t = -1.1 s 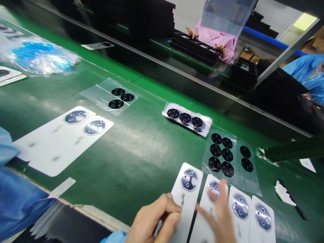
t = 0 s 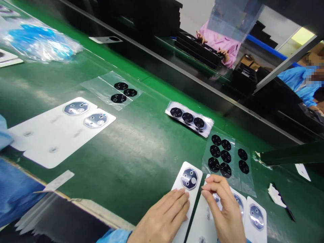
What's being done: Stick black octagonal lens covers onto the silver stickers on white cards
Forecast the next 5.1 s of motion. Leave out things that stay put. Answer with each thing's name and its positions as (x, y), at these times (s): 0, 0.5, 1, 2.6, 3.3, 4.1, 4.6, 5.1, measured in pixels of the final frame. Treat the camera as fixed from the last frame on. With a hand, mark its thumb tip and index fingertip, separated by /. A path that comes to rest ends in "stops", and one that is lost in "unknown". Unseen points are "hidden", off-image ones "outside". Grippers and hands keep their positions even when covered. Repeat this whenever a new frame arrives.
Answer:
left hand: (184, 216)/(192, 203) (182, 215)/(189, 204) (181, 215)/(189, 202) (174, 212)/(188, 203) (184, 216)/(193, 208) (189, 181)/(196, 188) (189, 189)/(194, 167) (189, 192)/(193, 161)
right hand: (207, 190)/(203, 193) (195, 180)/(190, 187) (198, 178)/(195, 182) (294, 200)/(285, 198) (272, 178)/(263, 163) (252, 221)/(242, 202) (196, 169)/(195, 169) (196, 167)/(192, 169)

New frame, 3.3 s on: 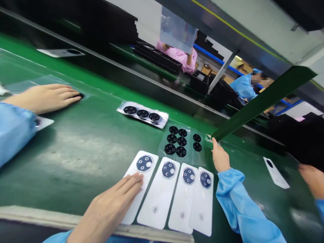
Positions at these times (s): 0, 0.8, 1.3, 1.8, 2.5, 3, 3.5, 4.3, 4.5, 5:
blue translucent protective film: hidden hidden hidden (147, 164) (176, 173) hidden hidden (180, 178) (205, 177) (200, 175)
left hand: (130, 192)/(143, 186) (138, 164)/(147, 170) (141, 173)/(143, 152) (142, 176)/(141, 147) (139, 173)/(145, 153) (166, 204)/(169, 192) (165, 204)/(169, 192) (166, 203)/(169, 190) (168, 199)/(170, 191) (192, 208)/(193, 199)
right hand: (217, 151)/(212, 142) (193, 181)/(187, 170) (152, 157)/(149, 157) (151, 155)/(147, 157) (179, 165)/(176, 168) (173, 164)/(173, 164) (173, 161)/(173, 165) (188, 176)/(189, 182) (204, 163)/(202, 166) (191, 167)/(193, 170)

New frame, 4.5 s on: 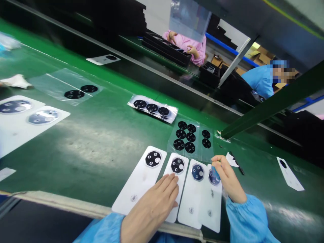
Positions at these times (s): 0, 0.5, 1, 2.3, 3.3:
blue translucent protective film: (215, 175) (209, 172) hidden (224, 179) (224, 177)
left hand: (177, 195)/(179, 186) (201, 205)/(202, 195) (201, 206)/(202, 197) (214, 211)/(216, 201) (214, 209)/(218, 201)
right hand: (214, 161)/(212, 164) (200, 164)/(201, 167) (201, 165)/(201, 169) (217, 169)/(218, 171) (218, 169)/(218, 171)

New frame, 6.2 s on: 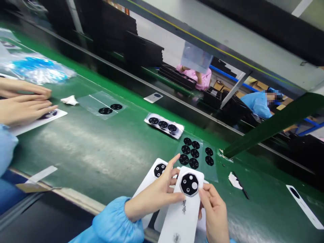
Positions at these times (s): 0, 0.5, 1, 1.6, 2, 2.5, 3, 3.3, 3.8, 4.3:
white card with silver sticker: (183, 210) (178, 197) (178, 196) (178, 197) (178, 198) (177, 198) (177, 199) (178, 199) (177, 198) (177, 202)
left hand: (184, 198)/(179, 156) (183, 185)/(180, 157) (182, 185)/(180, 158) (183, 184)/(181, 158) (182, 186)/(182, 159) (183, 186)/(183, 161) (184, 186)/(185, 161) (184, 187)/(184, 162) (183, 186)/(182, 162) (183, 190)/(182, 165)
right hand: (199, 188)/(197, 193) (193, 178)/(192, 184) (193, 178)/(192, 183) (193, 179)/(193, 184) (194, 181)/(193, 186) (193, 181)/(192, 186) (194, 183)/(193, 187) (195, 182)/(193, 187) (214, 168)/(212, 166) (209, 161)/(211, 157)

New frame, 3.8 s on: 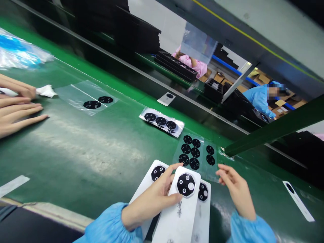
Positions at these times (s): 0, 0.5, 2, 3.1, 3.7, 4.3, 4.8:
white card with silver sticker: (179, 211) (179, 215) (181, 216) (188, 218) (188, 219) (188, 220) (182, 219)
black octagonal lens cover: (211, 160) (210, 160) (225, 167) (195, 192) (195, 193) (195, 192) (190, 192)
left hand: (186, 198)/(184, 166) (185, 201)/(184, 169) (185, 201)/(183, 170) (190, 196)/(190, 174) (191, 197)/(191, 173) (190, 186)/(190, 175) (187, 182)/(186, 176)
right hand: (217, 172)/(215, 168) (210, 160)/(212, 156) (226, 173)/(223, 165) (198, 201)/(197, 186) (198, 202)/(196, 185) (198, 201)/(195, 187) (194, 201)/(190, 186)

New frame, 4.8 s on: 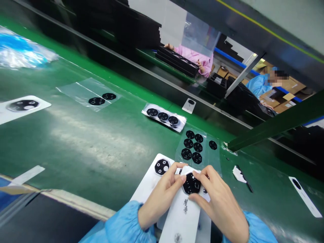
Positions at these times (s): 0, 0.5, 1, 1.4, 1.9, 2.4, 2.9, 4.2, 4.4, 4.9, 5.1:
white card with silver sticker: (184, 208) (171, 192) (172, 188) stops
black octagonal lens cover: (191, 184) (176, 168) (176, 165) (177, 165) (178, 164) stops
left hand: (189, 174)/(187, 168) (173, 160)/(173, 155) (175, 160)/(172, 152) (174, 161)/(172, 153) (175, 160)/(173, 152) (177, 158)/(175, 152) stops
right hand: (196, 192)/(192, 177) (185, 179)/(185, 161) (189, 176)/(184, 160) (189, 177)/(185, 161) (189, 175)/(187, 161) (188, 174)/(188, 161) (189, 173)/(186, 161) (192, 177)/(185, 169) stops

